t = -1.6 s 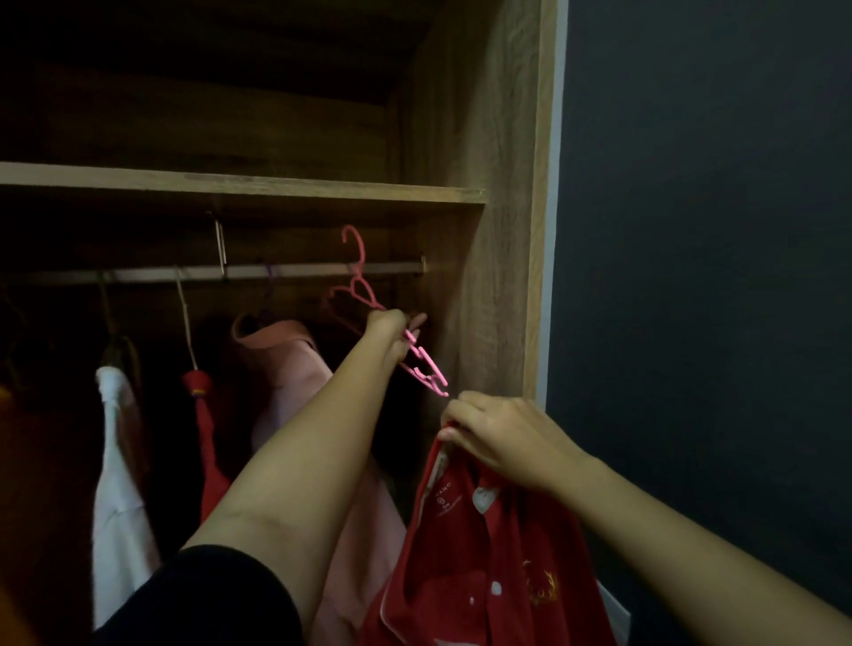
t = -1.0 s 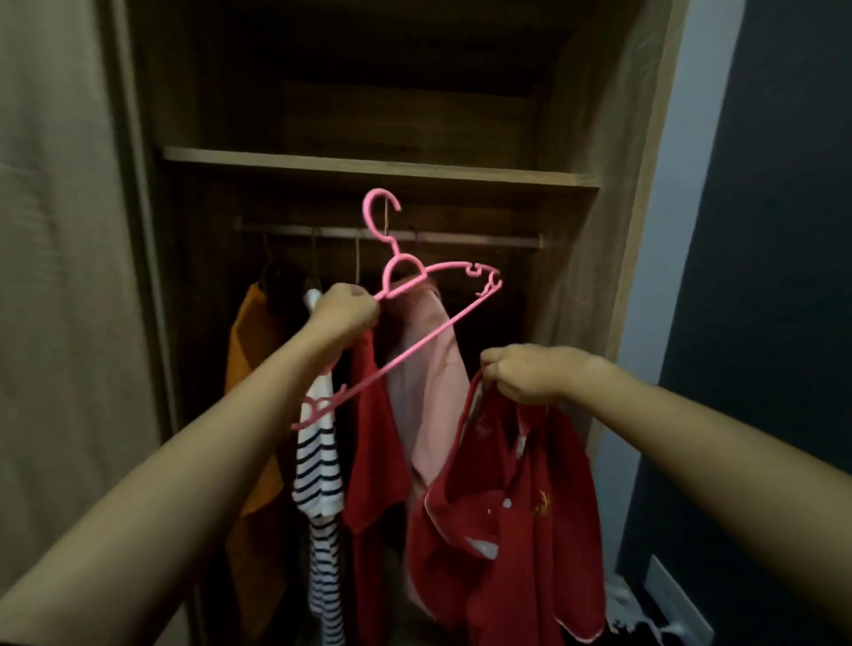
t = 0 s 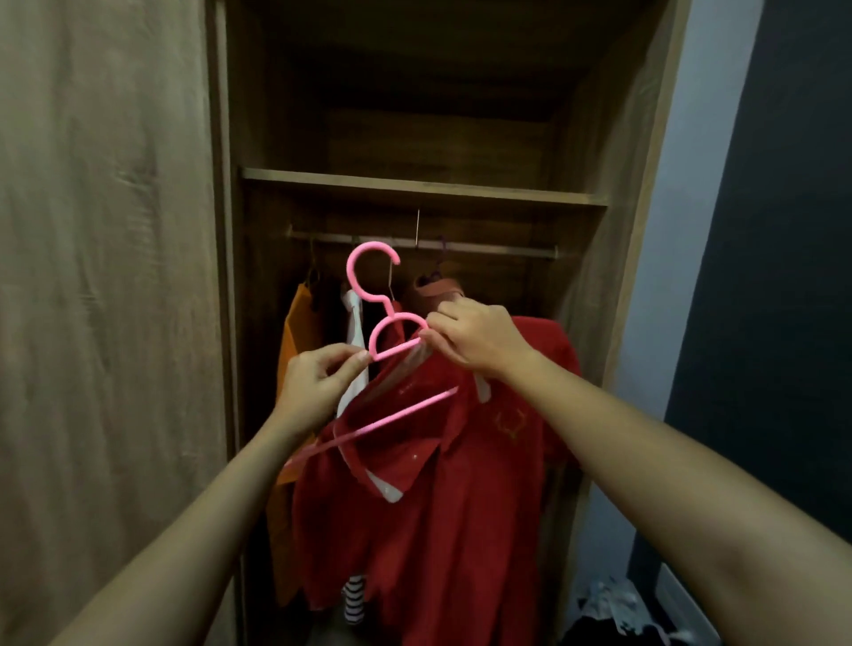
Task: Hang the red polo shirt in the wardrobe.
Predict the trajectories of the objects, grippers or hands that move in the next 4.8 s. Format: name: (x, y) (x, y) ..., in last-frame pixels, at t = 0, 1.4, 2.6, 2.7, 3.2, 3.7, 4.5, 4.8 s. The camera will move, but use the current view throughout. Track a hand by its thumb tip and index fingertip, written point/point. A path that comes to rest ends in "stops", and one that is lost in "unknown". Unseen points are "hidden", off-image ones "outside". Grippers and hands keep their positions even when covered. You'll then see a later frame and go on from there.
pink plastic hanger: (399, 346) (467, 335) (478, 326) (484, 338) (460, 359) (481, 342) (438, 314) (426, 319)
red polo shirt with gold emblem: (453, 499) (410, 500) (434, 503) (429, 504) (430, 512) (440, 514) (430, 485) (431, 490)
left hand: (365, 348)/(371, 356) (314, 312)/(330, 351) (316, 391)/(334, 372) (306, 388)/(325, 381) (325, 348)/(335, 350) (397, 346)/(371, 353) (370, 317)/(369, 323) (359, 324)/(365, 330)
right hand: (421, 334)/(438, 331) (491, 347)/(500, 339) (475, 306)/(478, 319) (482, 312)/(489, 336) (447, 342)/(468, 343) (476, 315)/(496, 345) (507, 318)/(496, 317) (510, 338)/(503, 327)

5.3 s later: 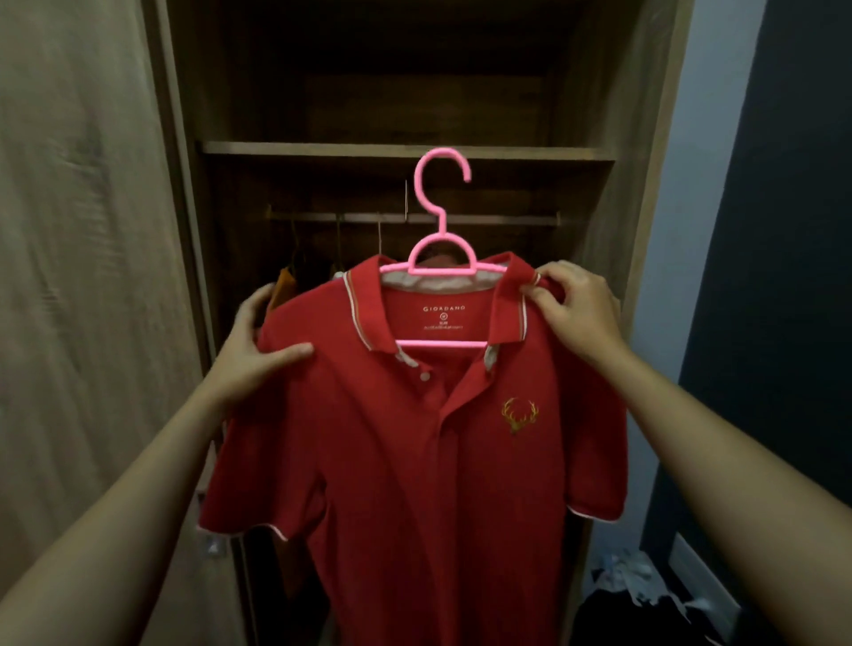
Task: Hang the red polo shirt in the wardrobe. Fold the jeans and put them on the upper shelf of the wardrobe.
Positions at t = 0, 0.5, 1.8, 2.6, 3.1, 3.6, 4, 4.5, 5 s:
pink plastic hanger: (442, 270) (452, 290) (555, 356) (508, 281) (490, 269) (475, 260) (477, 273) hidden hidden
red polo shirt with gold emblem: (439, 473) (451, 485) (553, 532) (518, 408) (510, 399) (504, 392) (503, 369) (503, 369) hidden
left hand: (320, 359)/(294, 307) (275, 366)/(297, 338) (468, 345)/(464, 336) (454, 321)/(445, 276) unknown
right hand: (522, 280)/(526, 278) (528, 301)/(530, 300) (546, 376)/(555, 333) (525, 293)/(520, 263) unknown

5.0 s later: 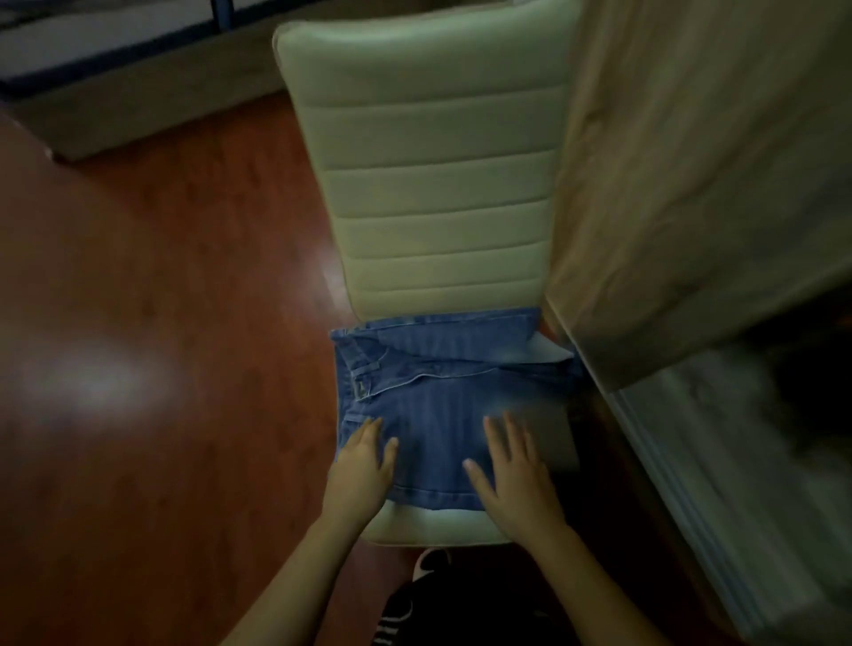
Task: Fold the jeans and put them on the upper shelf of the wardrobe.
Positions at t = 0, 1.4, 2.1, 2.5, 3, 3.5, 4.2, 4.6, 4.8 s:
blue jeans: (453, 406) (457, 406) (449, 411) (443, 432) (503, 390) hidden hidden hidden hidden
left hand: (391, 435)/(379, 415) (355, 437)/(339, 450) (351, 437)/(337, 446) (349, 478)/(337, 471) (437, 402)/(427, 379) unknown
right hand: (467, 459)/(487, 410) (432, 426)/(444, 396) (381, 355)/(389, 336) (394, 369)/(394, 357) (571, 226)/(571, 250) unknown

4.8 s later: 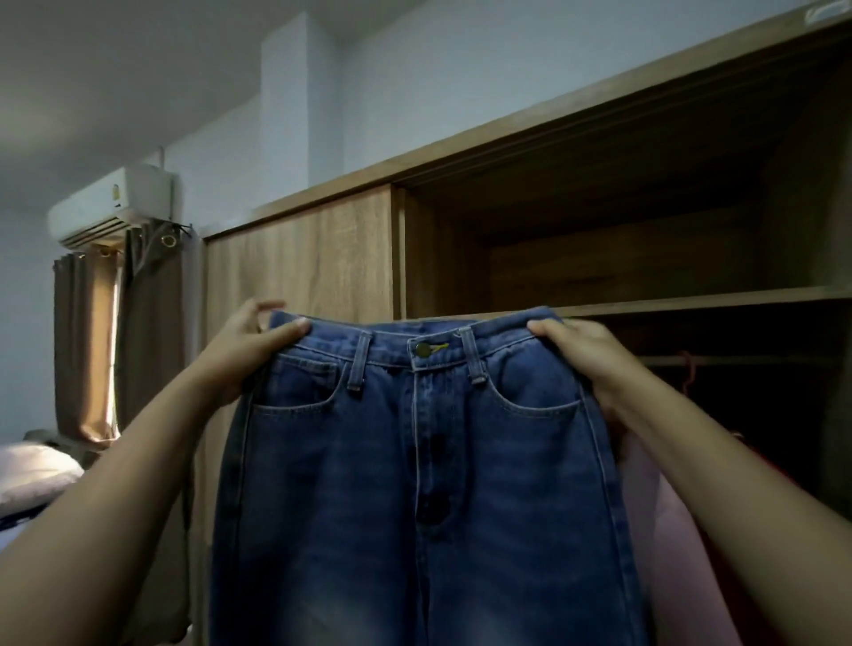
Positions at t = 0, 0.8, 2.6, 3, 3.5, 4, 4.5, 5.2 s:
blue jeans: (426, 526) (430, 533) (333, 604) (371, 571) (346, 568) outside outside (372, 605)
left hand: (314, 332)/(309, 330) (433, 297)/(439, 296) (271, 243)/(257, 239) (267, 239)/(263, 239) (318, 254)/(309, 258) (281, 463)/(314, 499) (307, 453)/(311, 452) (304, 425)/(307, 380)
right hand: (522, 327)/(525, 332) (521, 292)/(436, 306) (443, 522)/(430, 535) (488, 510)/(502, 511) (436, 540)/(438, 541) (436, 497)/(432, 491) (465, 516)/(459, 459) (473, 454)/(478, 386)

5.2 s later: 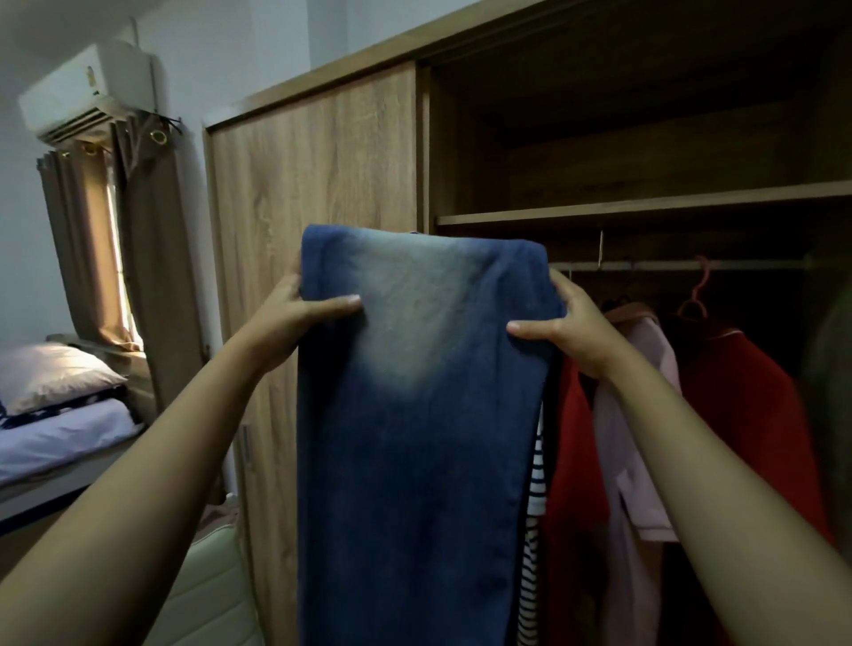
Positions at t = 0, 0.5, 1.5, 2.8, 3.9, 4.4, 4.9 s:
blue jeans: (415, 446) (415, 423) (393, 485) (409, 440) (341, 422) (377, 442) (382, 433)
left hand: (351, 301)/(346, 265) (343, 245)/(330, 206) (338, 335)/(319, 312) (317, 288)/(321, 282) (287, 213)/(289, 241) (308, 351)/(313, 348) (300, 376)/(293, 334)
right hand: (505, 331)/(512, 271) (478, 370)/(480, 348) (461, 386)/(450, 371) (503, 286)/(506, 291) (452, 301)/(438, 304) (481, 301)/(449, 331) (459, 391)/(479, 317)

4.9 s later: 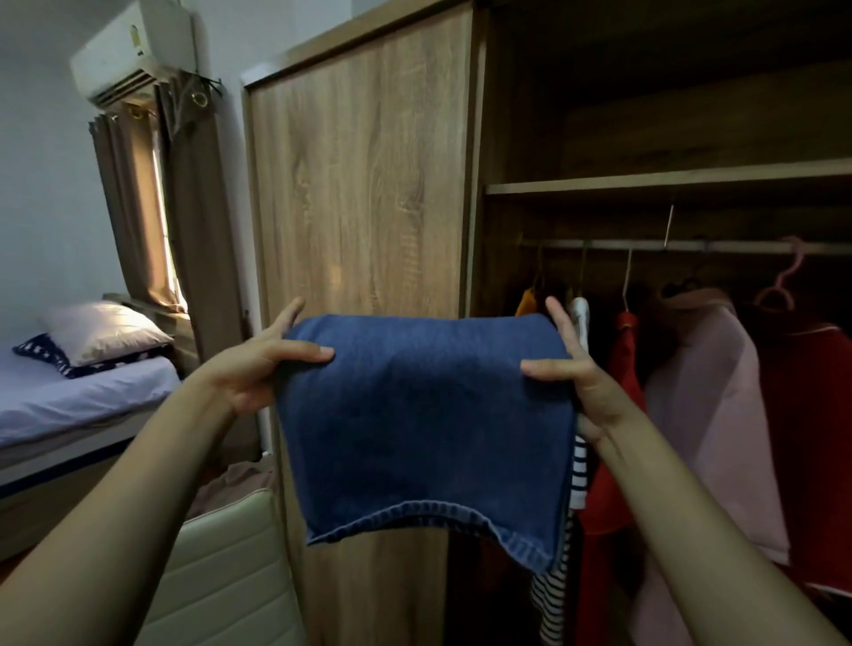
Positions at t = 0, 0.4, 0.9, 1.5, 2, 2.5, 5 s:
blue jeans: (426, 420) (421, 382) (444, 339) (450, 371) (483, 442) (479, 511) hidden
left hand: (343, 355)/(333, 308) (318, 345)/(320, 280) (323, 258)/(316, 245) (339, 321)/(340, 321) (422, 348)/(450, 380) (457, 457)/(454, 407) unknown
right hand: (514, 380)/(536, 298) (532, 376)/(568, 257) (580, 266)/(582, 252) (517, 366)/(545, 319) (488, 421)/(485, 362) (482, 455)/(485, 384) unknown

